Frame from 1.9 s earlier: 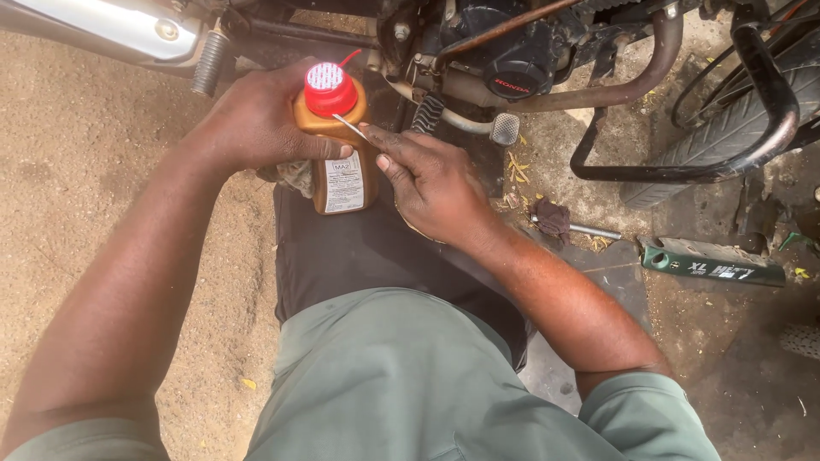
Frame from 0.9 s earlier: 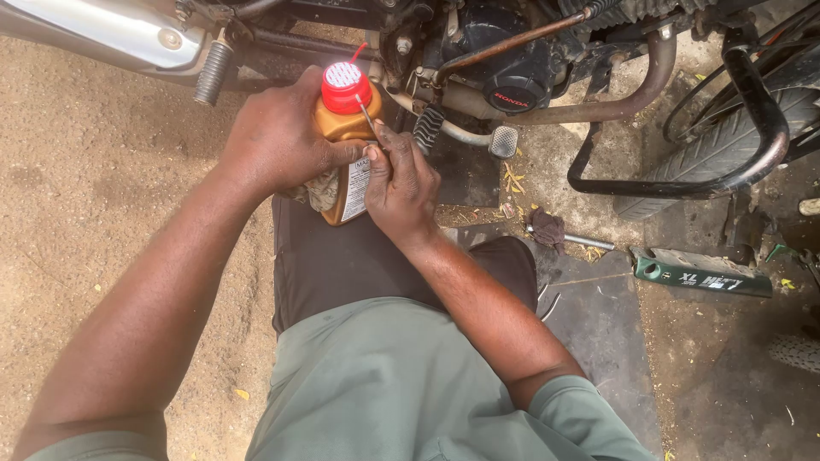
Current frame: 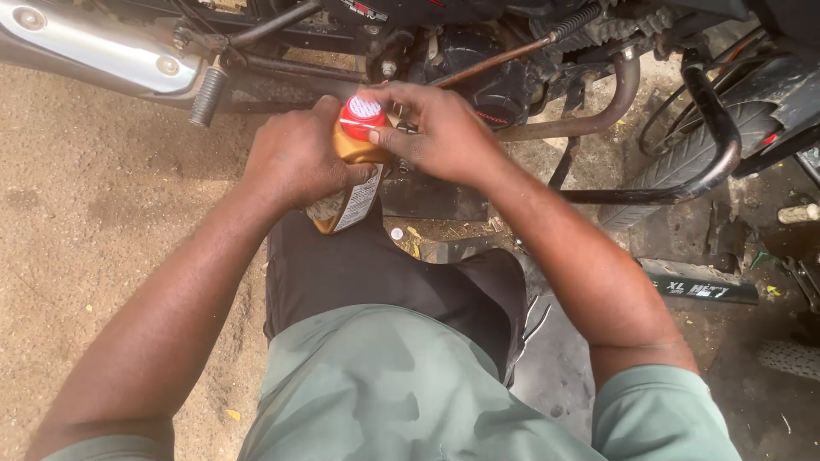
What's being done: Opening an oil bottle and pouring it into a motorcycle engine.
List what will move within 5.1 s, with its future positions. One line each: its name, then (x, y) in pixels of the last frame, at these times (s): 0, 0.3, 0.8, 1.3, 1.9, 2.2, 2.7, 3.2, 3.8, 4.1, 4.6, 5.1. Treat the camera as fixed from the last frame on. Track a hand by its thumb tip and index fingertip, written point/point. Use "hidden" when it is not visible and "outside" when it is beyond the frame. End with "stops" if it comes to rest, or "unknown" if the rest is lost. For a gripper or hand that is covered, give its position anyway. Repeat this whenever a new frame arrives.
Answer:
amber oil bottle with red neck: (355, 160) (365, 164) (346, 173) (354, 167) (353, 179) (353, 172) (356, 189) (359, 177) (367, 192) stops
small screwdriver: (384, 129) (392, 78) (511, 69) (455, 108) (378, 161) (366, 157) (380, 187) (455, 122) (423, 166) (444, 143) (405, 160) (403, 163)
red plastic seal ring: (361, 131) (375, 132) (487, 66) (292, 171) hidden hidden hidden hidden hidden hidden hidden hidden
dirty beige rag: (325, 209) (334, 218) (317, 216) (326, 216) (312, 214) (326, 224) (310, 225) (305, 217) (314, 232) stops
left hand: (373, 176)/(335, 125) (382, 181)/(344, 127) (355, 199)/(337, 129) (368, 198)/(336, 128) (346, 211)/(363, 143) (365, 211)/(360, 142) (343, 228)/(380, 160) (342, 220)/(370, 147) (352, 233)/(381, 161) (349, 233)/(380, 160) (356, 230)/(380, 160) (356, 225)/(381, 157)
right hand: (373, 135)/(367, 94) (396, 97)/(382, 99) (493, 72)/(484, 70) (345, 147)/(378, 86) (349, 159)/(378, 139) (348, 158)/(370, 127) (355, 172)/(378, 162) (424, 145)/(434, 120) (396, 194)/(379, 165) (447, 171)/(431, 134) (442, 168)/(429, 156) (431, 173)/(427, 162)

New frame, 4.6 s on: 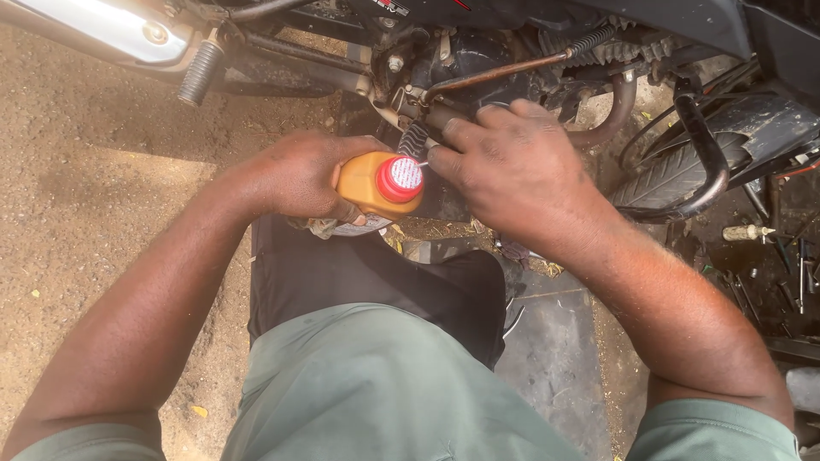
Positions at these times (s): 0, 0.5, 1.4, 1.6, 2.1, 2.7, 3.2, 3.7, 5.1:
amber oil bottle with red neck: (378, 190) (377, 186) (365, 181) (368, 183) (364, 183) (374, 182) (371, 168) (373, 166) (392, 182)
small screwdriver: (427, 163) (424, 165) (418, 169) (421, 171) (419, 162) hidden hidden (429, 141) (475, 163)
left hand: (362, 228)/(391, 158) (363, 224)/(392, 154) (352, 220)/(374, 140) (357, 222)/(376, 140) (350, 221)/(371, 140) (370, 219)/(382, 144) (376, 208)/(368, 128) (383, 206)/(364, 131) (390, 224)/(382, 156)
right hand: (464, 174)/(451, 161) (450, 177)/(447, 166) (428, 179)/(418, 162) (441, 181)/(425, 166) (448, 169)/(428, 156) (436, 178)/(424, 162) (413, 148)/(414, 142) (404, 147)/(407, 124) (433, 156)/(434, 160)

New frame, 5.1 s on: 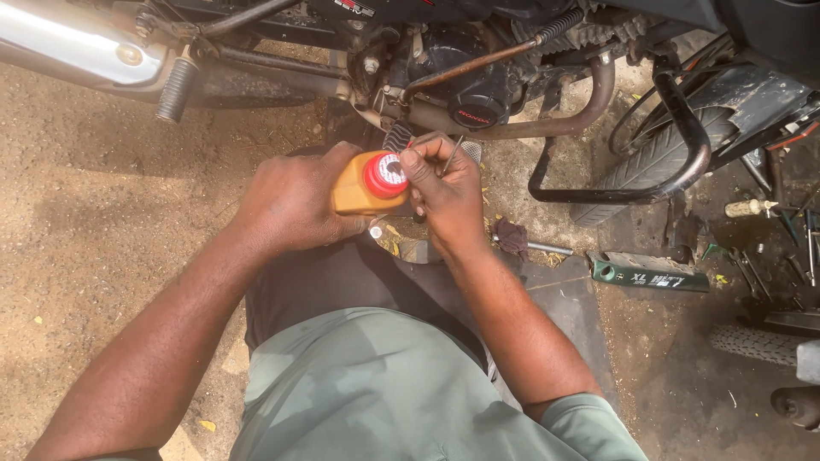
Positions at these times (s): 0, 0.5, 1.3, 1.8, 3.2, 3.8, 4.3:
amber oil bottle with red neck: (369, 184) (356, 183) (359, 201) (362, 204) (358, 191) (356, 185) (348, 181)
small screwdriver: (450, 159) (447, 162) (406, 188) (401, 196) hidden (402, 204) hidden
left hand: (370, 226)/(357, 160) (362, 223)/(343, 152) (361, 243)/(356, 173) (363, 244)/(359, 176) (363, 231)/(348, 166) (367, 225)/(345, 163) (357, 223)/(339, 154)
right hand: (407, 155)/(409, 159) (412, 170)/(421, 164) (401, 199)/(396, 183) (404, 202)/(394, 189) (374, 187)/(405, 185) (386, 184)/(393, 171) (379, 173)/(381, 166)

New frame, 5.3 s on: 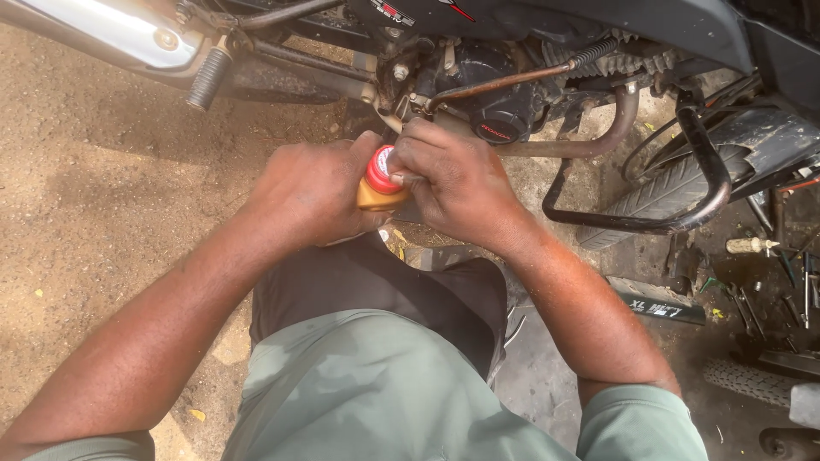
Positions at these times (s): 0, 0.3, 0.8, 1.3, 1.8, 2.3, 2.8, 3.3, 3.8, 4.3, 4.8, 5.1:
amber oil bottle with red neck: (381, 183) (378, 191) (377, 199) (379, 203) (378, 213) (386, 207) (388, 214) (384, 191) (385, 197) (377, 191) (386, 197) (377, 174)
small screwdriver: hidden hidden hidden (420, 237) (411, 226) (403, 215) (395, 205) (453, 179) (415, 218) (447, 184) (457, 213) (400, 219)
left hand: (382, 224)/(361, 161) (382, 227)/(370, 164) (380, 234)/(374, 169) (385, 237)/(376, 180) (374, 247)/(381, 176) (390, 241)/(386, 180) (376, 241)/(380, 183) (393, 224)/(381, 167) (386, 236)/(386, 172) (387, 230)/(371, 168) (388, 235)/(381, 163) (396, 216)/(373, 133)
right hand: (401, 177)/(400, 168) (400, 186)/(408, 188) (442, 186)/(442, 165) (429, 218)/(412, 196) (450, 146)/(451, 150) (422, 195)/(416, 167) (418, 192)/(412, 178) (438, 188)/(420, 168) (439, 202)/(434, 193) (418, 176)/(424, 175) (439, 225)/(445, 210) (359, 268)/(397, 195)

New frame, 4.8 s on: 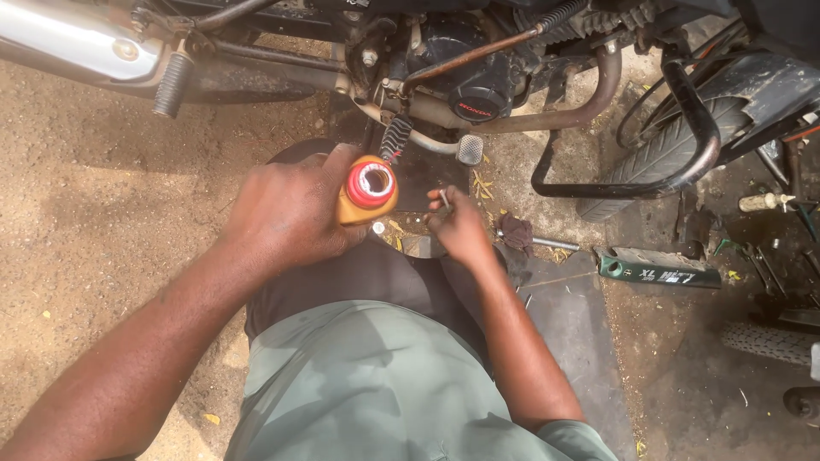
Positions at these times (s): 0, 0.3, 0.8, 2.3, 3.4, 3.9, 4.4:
amber oil bottle with red neck: (366, 192) (361, 172) (353, 182) (626, 345) (569, 368) (562, 365) (562, 365)
small screwdriver: (445, 201) (387, 216) hidden hidden hidden hidden (496, 399)
dirty beige rag: hidden hidden (341, 259) (552, 346) (524, 340) (458, 253) (479, 164)
silver pliers: (520, 310) (520, 310) (520, 310) (520, 310) (520, 310) (511, 319) (591, 372)
left hand: (364, 231)/(349, 158) (371, 211)/(338, 129) (369, 243)/(333, 132) (575, 359)/(608, 307) (540, 332)/(552, 327) (460, 239)/(466, 233) (490, 136)/(497, 125)
right hand: (427, 215)/(432, 199) (343, 267)/(375, 189) (327, 246)/(366, 184) (597, 344)/(631, 349) (534, 372)/(558, 392) (490, 331)/(504, 336) (583, 356)/(580, 357)

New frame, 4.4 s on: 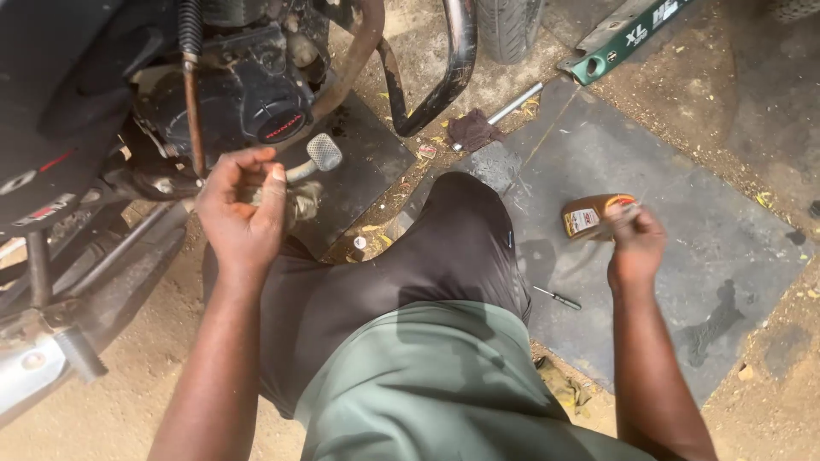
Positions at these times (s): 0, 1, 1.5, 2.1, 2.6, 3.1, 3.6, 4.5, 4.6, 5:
dirty beige rag: (299, 202) (124, 379) (222, 182) hidden hidden (257, 128) (265, 136) (215, 296) (209, 314) (209, 314)
silver pliers: (612, 224) (272, 124) (269, 163) (252, 175) (301, 161) (354, 145) (535, 243) hidden hidden hidden
metal kick-start lever: (193, 109) (168, 264) (190, 346) (190, 346) (190, 346) (190, 346) (190, 346) (151, 250) (146, 253) (144, 256)
left hand: (281, 171)/(273, 157) (143, 357)/(153, 329) (259, 74)/(232, 76) (262, 82)/(234, 88) (261, 81)/(242, 86) (271, 66)/(262, 49) (280, 59)/(273, 46) (208, 266)/(199, 267) (199, 269)/(193, 269) (197, 271)/(194, 271)
right hand: (597, 211)/(597, 212) (268, 167)/(270, 129) (252, 121)/(230, 130) (242, 114)/(219, 118) (242, 126)/(211, 131) (388, 187)/(377, 205) (538, 270)/(537, 272) (263, 64)/(271, 57) (268, 59)/(261, 57) (271, 51)/(261, 47)

